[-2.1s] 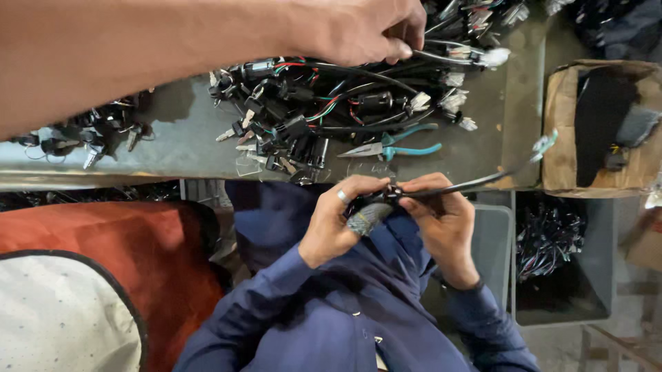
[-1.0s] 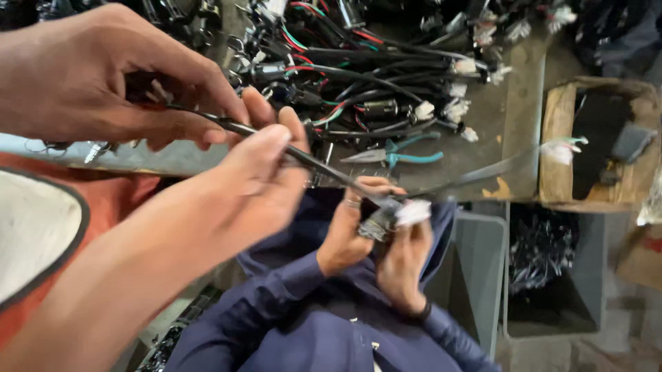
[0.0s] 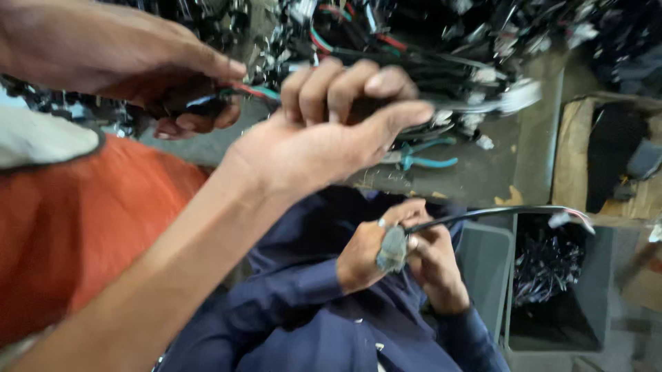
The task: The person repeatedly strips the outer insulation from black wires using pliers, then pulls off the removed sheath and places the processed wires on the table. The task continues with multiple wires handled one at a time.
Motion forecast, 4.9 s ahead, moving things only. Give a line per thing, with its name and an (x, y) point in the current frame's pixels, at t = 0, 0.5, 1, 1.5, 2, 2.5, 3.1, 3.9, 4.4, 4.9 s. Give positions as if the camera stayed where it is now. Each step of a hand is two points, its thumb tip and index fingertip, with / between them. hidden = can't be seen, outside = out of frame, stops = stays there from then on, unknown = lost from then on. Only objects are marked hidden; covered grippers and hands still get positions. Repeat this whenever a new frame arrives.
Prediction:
teal-handled pliers: (408, 157) (408, 157) (408, 232) (416, 223) (413, 218) (403, 223) (394, 224) (400, 235) (399, 237) (437, 152)
ignition switch with black cable: (450, 219) (432, 146) (427, 167) (450, 202) (409, 163) (407, 161) (403, 157) (421, 206) (409, 178) (275, 63)
left hand: (412, 242)/(418, 212) (388, 196)/(391, 187) (365, 178)/(390, 182) (388, 236)/(396, 206) (378, 225)/(381, 193) (371, 225)/(370, 212) (352, 226)/(354, 188) (380, 268)/(396, 226) (363, 236)/(364, 195) (270, 80)/(271, 31)
right hand: (405, 242)/(401, 230) (424, 182)/(441, 152) (394, 260)/(399, 223) (424, 229)/(416, 200) (424, 238)/(412, 199) (416, 247)/(400, 209) (396, 238)/(394, 219) (381, 234)/(372, 215) (390, 238)/(401, 232) (445, 181)/(455, 151)

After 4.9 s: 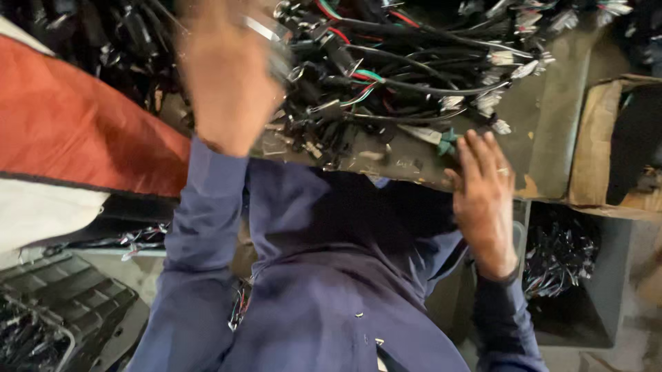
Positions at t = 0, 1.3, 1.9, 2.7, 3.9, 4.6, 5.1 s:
teal-handled pliers: (444, 141) (459, 146) (459, 146) (459, 146) (459, 146) (481, 207) (425, 222)
ignition switch with black cable: hidden (475, 142) (458, 197) (453, 167) (471, 201) (417, 123) (466, 217)
left hand: (269, 65)/(269, 11) (394, 204)/(406, 194) (392, 213)/(398, 183) (383, 193)/(385, 179) (409, 222)/(417, 196) (365, 171)/(369, 167) (392, 228)/(404, 199)
right hand: (451, 171)/(463, 139) (429, 159)/(430, 138) (406, 202)/(418, 183) (399, 222)/(402, 195) (416, 234)/(415, 217) (438, 224)/(459, 203) (420, 232)/(416, 199)

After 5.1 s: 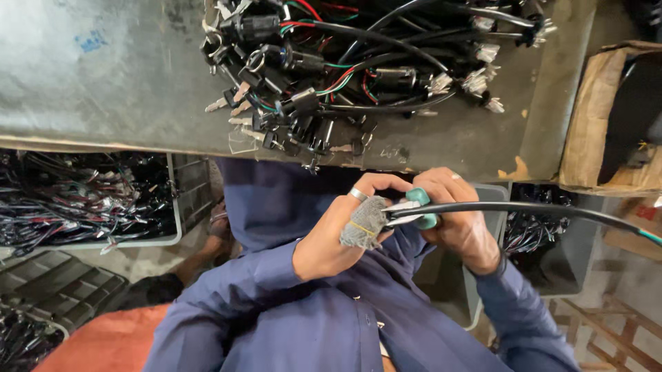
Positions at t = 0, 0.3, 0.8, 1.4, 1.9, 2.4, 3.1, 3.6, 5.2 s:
teal-handled pliers: (420, 208) (416, 201) (399, 204) (392, 214) (392, 219) (388, 209) (416, 137) (441, 129) (441, 129)
ignition switch with black cable: (465, 207) (407, 160) (394, 150) (386, 152) (401, 163) (407, 175) (81, 64) hidden hidden
ignition switch with black cable: hidden hidden hidden hidden hidden hidden hidden (357, 60) (478, 156)
left hand: (388, 221)/(399, 190) (374, 214)/(383, 179) (367, 208)/(364, 195) (347, 203)/(344, 179) (364, 223)/(368, 191) (372, 235)/(379, 194) (177, 95)/(133, 24) (322, 84)/(325, 69) unknown
right hand: (415, 217)/(410, 185) (423, 221)/(408, 180) (416, 224)/(402, 191) (390, 223)/(393, 207) (383, 221)/(379, 203) (378, 216)/(371, 203) (422, 154)/(433, 119) (435, 132)/(438, 113) (631, 54)/(614, 84)

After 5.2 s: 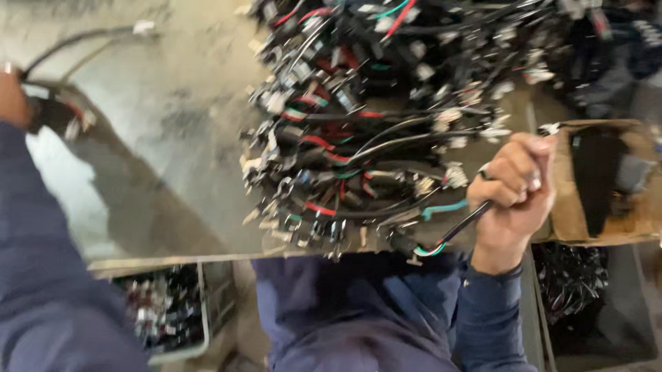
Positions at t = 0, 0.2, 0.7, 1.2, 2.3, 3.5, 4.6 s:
ignition switch with black cable: hidden (78, 52) (81, 81) (64, 125) stops
ignition switch with black cable: hidden (72, 79) (80, 75) (71, 145) stops
ignition switch with black cable: (460, 226) (464, 227) (461, 244) (445, 276) (469, 288) (434, 275) (397, 230)
right hand: (551, 141)/(545, 164) (553, 145)/(546, 170) (555, 161)/(550, 190) (562, 188)/(543, 223) outside/(600, 262) (397, 286)/(401, 279) (376, 289)/(369, 270)

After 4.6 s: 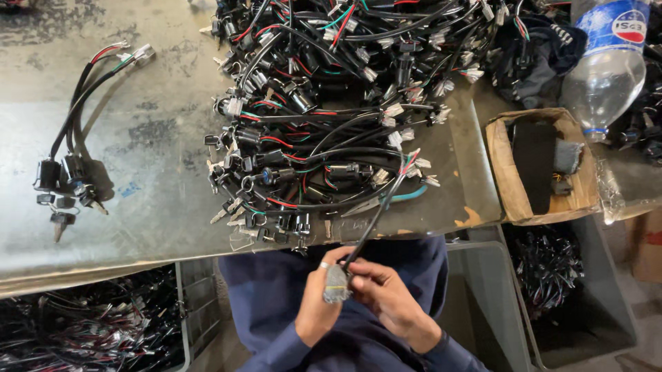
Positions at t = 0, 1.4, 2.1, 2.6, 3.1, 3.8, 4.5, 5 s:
teal-handled pliers: (387, 198) (372, 279) (376, 269) (378, 269) (369, 273) (367, 283) (374, 267) (388, 271)
ignition switch with black cable: (370, 227) (362, 211) (362, 209) (363, 215) (352, 216) (371, 223) (374, 224) (311, 195)
left hand: (354, 277)/(353, 251) (339, 258)/(349, 244) (343, 278)/(347, 253) (344, 272)/(343, 263) (328, 276)/(327, 256) (334, 285)/(334, 255) (357, 286)/(358, 250) (277, 268)/(268, 242)
right hand: (358, 286)/(350, 270) (382, 304)/(365, 268) (395, 284)/(375, 252) (389, 282)/(372, 260) (375, 282)/(371, 269) (369, 294)/(363, 275) (361, 276)/(354, 260) (371, 267)/(370, 254)

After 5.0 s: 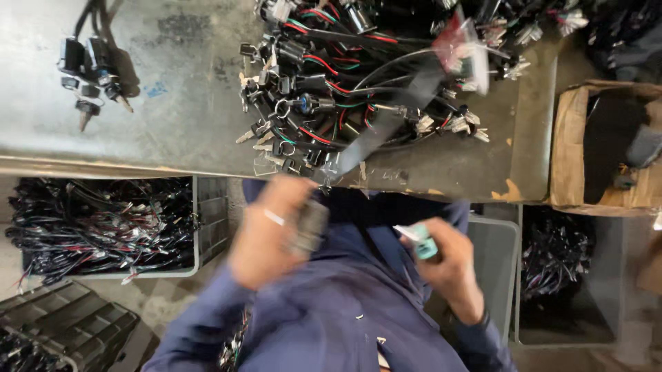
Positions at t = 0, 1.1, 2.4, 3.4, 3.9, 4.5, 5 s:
teal-handled pliers: (424, 244) (427, 157) (427, 157) (427, 157) (421, 158) (401, 229) (414, 217)
ignition switch with black cable: (367, 145) (166, 45) (166, 45) (166, 45) (166, 45) (166, 45) hidden
ignition switch with black cable: hidden (482, 201) (455, 196) (430, 173) (429, 158) (420, 186) (395, 165)
left hand: (316, 214)/(313, 185) (430, 241)/(435, 225) (373, 229)/(393, 194) (393, 209)/(398, 185) (396, 196)/(397, 167) (374, 196)/(391, 188) (378, 224)/(383, 193)
right hand: (406, 235)/(409, 223) outside/(608, 131) (397, 206)/(416, 169) (395, 221)/(393, 205) (409, 185)/(426, 163) (399, 256)/(392, 219) (419, 236)/(407, 201)

